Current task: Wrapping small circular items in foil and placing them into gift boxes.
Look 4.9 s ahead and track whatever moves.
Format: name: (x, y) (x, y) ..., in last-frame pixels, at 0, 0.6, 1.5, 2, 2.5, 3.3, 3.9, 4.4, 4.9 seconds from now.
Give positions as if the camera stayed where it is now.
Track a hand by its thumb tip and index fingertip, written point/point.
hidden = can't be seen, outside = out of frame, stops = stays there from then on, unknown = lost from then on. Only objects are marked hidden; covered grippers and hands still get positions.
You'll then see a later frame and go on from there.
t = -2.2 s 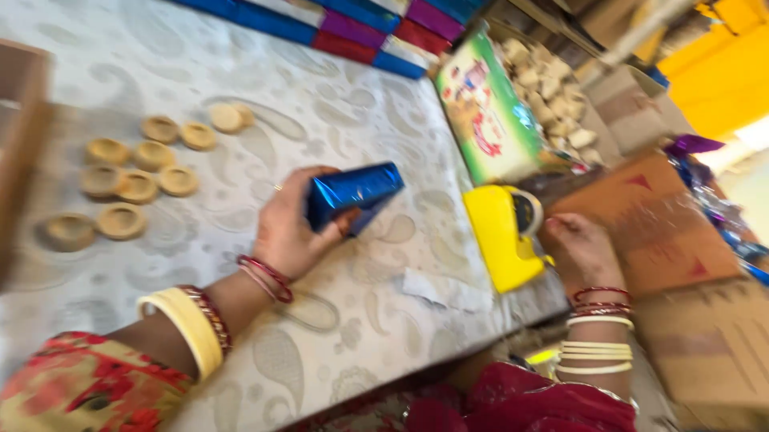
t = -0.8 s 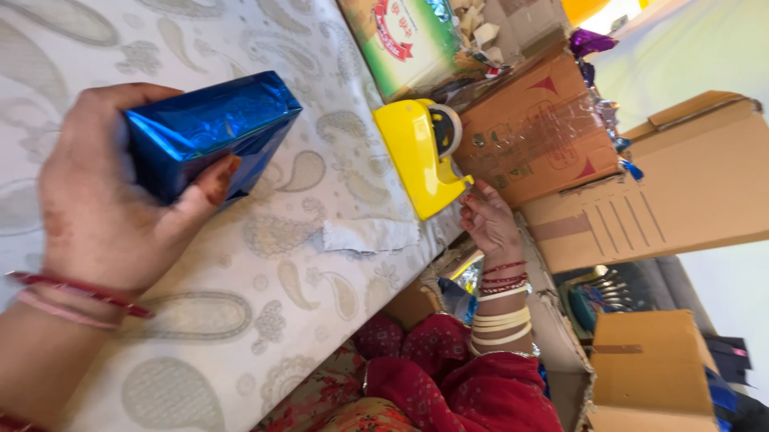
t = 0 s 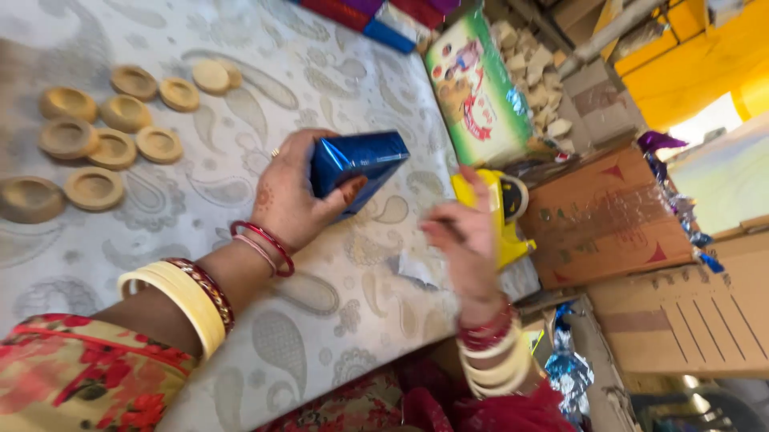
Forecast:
blue foil-wrapped box: (358, 168) (361, 171) (338, 154) (336, 154) (341, 153) (345, 83) outside outside outside
left hand: (357, 182)/(331, 138) (360, 195)/(336, 151) (268, 128)/(242, 95) (296, 136)/(262, 108) (334, 188)/(307, 105) (311, 140)/(310, 85) outside outside outside
right hand: (426, 226)/(462, 167) (376, 182)/(433, 125) (403, 136)/(398, 107) (412, 138)/(367, 127) (411, 133)/(389, 119) (425, 140)/(383, 107) (379, 153)/(352, 123) (374, 153)/(346, 124) (368, 160)/(341, 129)

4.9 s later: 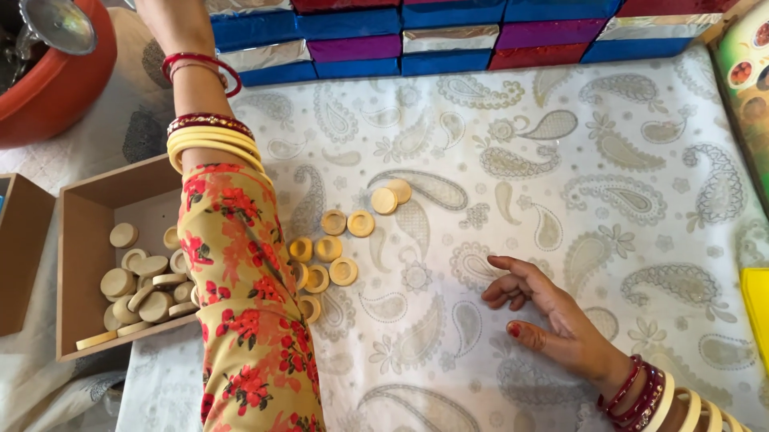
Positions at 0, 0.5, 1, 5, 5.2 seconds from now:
left hand: outside outside (222, 350)/(214, 320) unknown
right hand: (507, 325)/(491, 262) (505, 329)/(493, 262) (494, 330)/(484, 274) outside outside

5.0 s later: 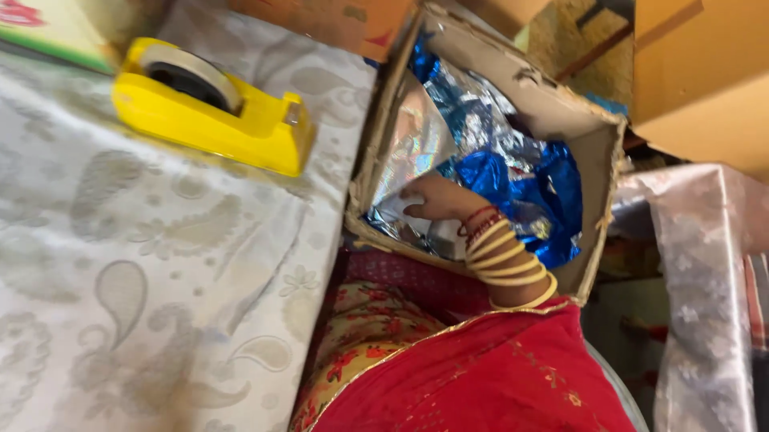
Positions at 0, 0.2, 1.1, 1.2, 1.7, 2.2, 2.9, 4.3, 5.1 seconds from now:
white cardboard box tray: hidden (413, 132) (149, 270) (128, 267) (29, 254) (71, 310) (71, 310) (71, 310) (12, 314)
white cardboard box tray: hidden hidden (472, 208) (475, 212) (442, 185) (190, 232) outside (3, 181) (3, 181)
white cardboard box tray: hidden hidden hidden hidden hidden (223, 294) (71, 247) stops
white wiping cloth: (240, 274) (240, 274) (240, 274) (240, 274) (240, 274) (240, 274) (240, 274) (275, 288) outside
right hand: (409, 215)/(403, 201) (421, 209)/(403, 193) (467, 191)/(469, 168) (460, 207)/(462, 179) (455, 192)/(434, 159) (259, 288)/(209, 293) (15, 310)/outside (257, 301)/(238, 293) outside

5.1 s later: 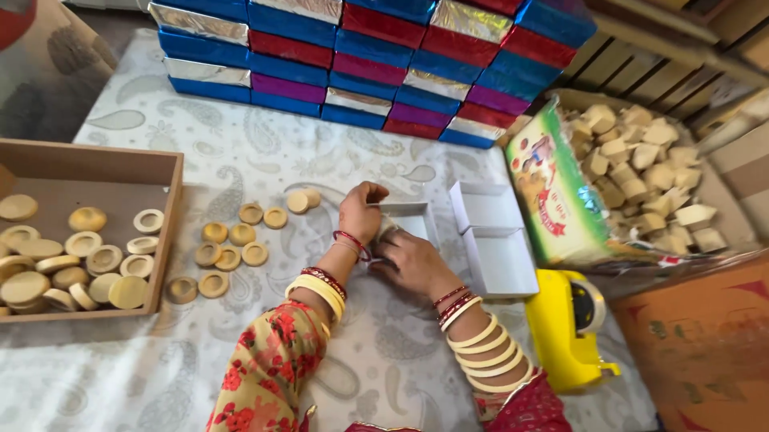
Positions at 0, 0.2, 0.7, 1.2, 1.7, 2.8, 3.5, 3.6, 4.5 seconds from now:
white cardboard box tray: (406, 226) (408, 206) (387, 241) (360, 230) (386, 228) (380, 255) (383, 254) (389, 259) (383, 251)
white wiping cloth: (387, 229) (416, 208) (421, 209) (379, 223) (412, 212) hidden hidden hidden hidden
left hand: (377, 205)/(384, 193) (373, 191)/(379, 183) (391, 201)/(434, 209) (376, 207)/(403, 193) (418, 261)/(408, 178) (408, 205)/(432, 200) (406, 203)/(431, 202) (422, 217)/(437, 203) (414, 217)/(430, 198)
right hand: (372, 264)/(377, 250) (386, 246)/(392, 240) (399, 239)/(400, 230) (384, 254)/(377, 240) (407, 227)/(409, 217) (407, 239)/(403, 234) (405, 249)/(405, 245) (424, 231)/(426, 225) (428, 227)/(432, 218)

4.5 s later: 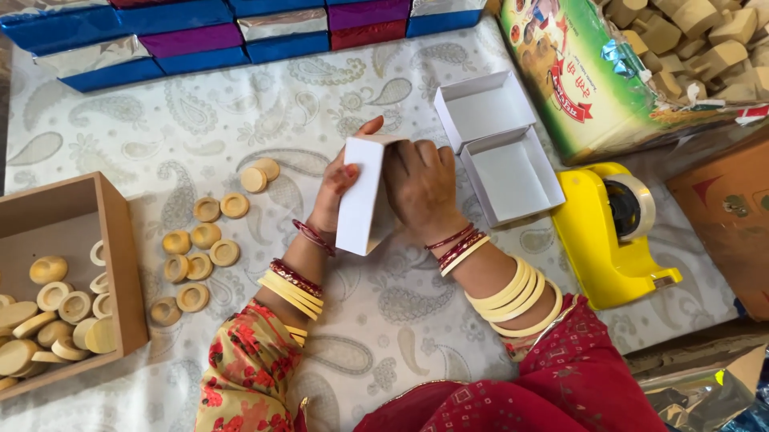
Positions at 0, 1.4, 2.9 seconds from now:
white cardboard box tray: (370, 194) (342, 162) (379, 145)
white wiping cloth: hidden (433, 140) (319, 186)
left hand: (355, 169)/(383, 125) (394, 213)/(370, 199) (302, 169)/(334, 150)
right hand: (387, 169)/(387, 155) (452, 131)/(439, 118) (336, 209)/(322, 160)

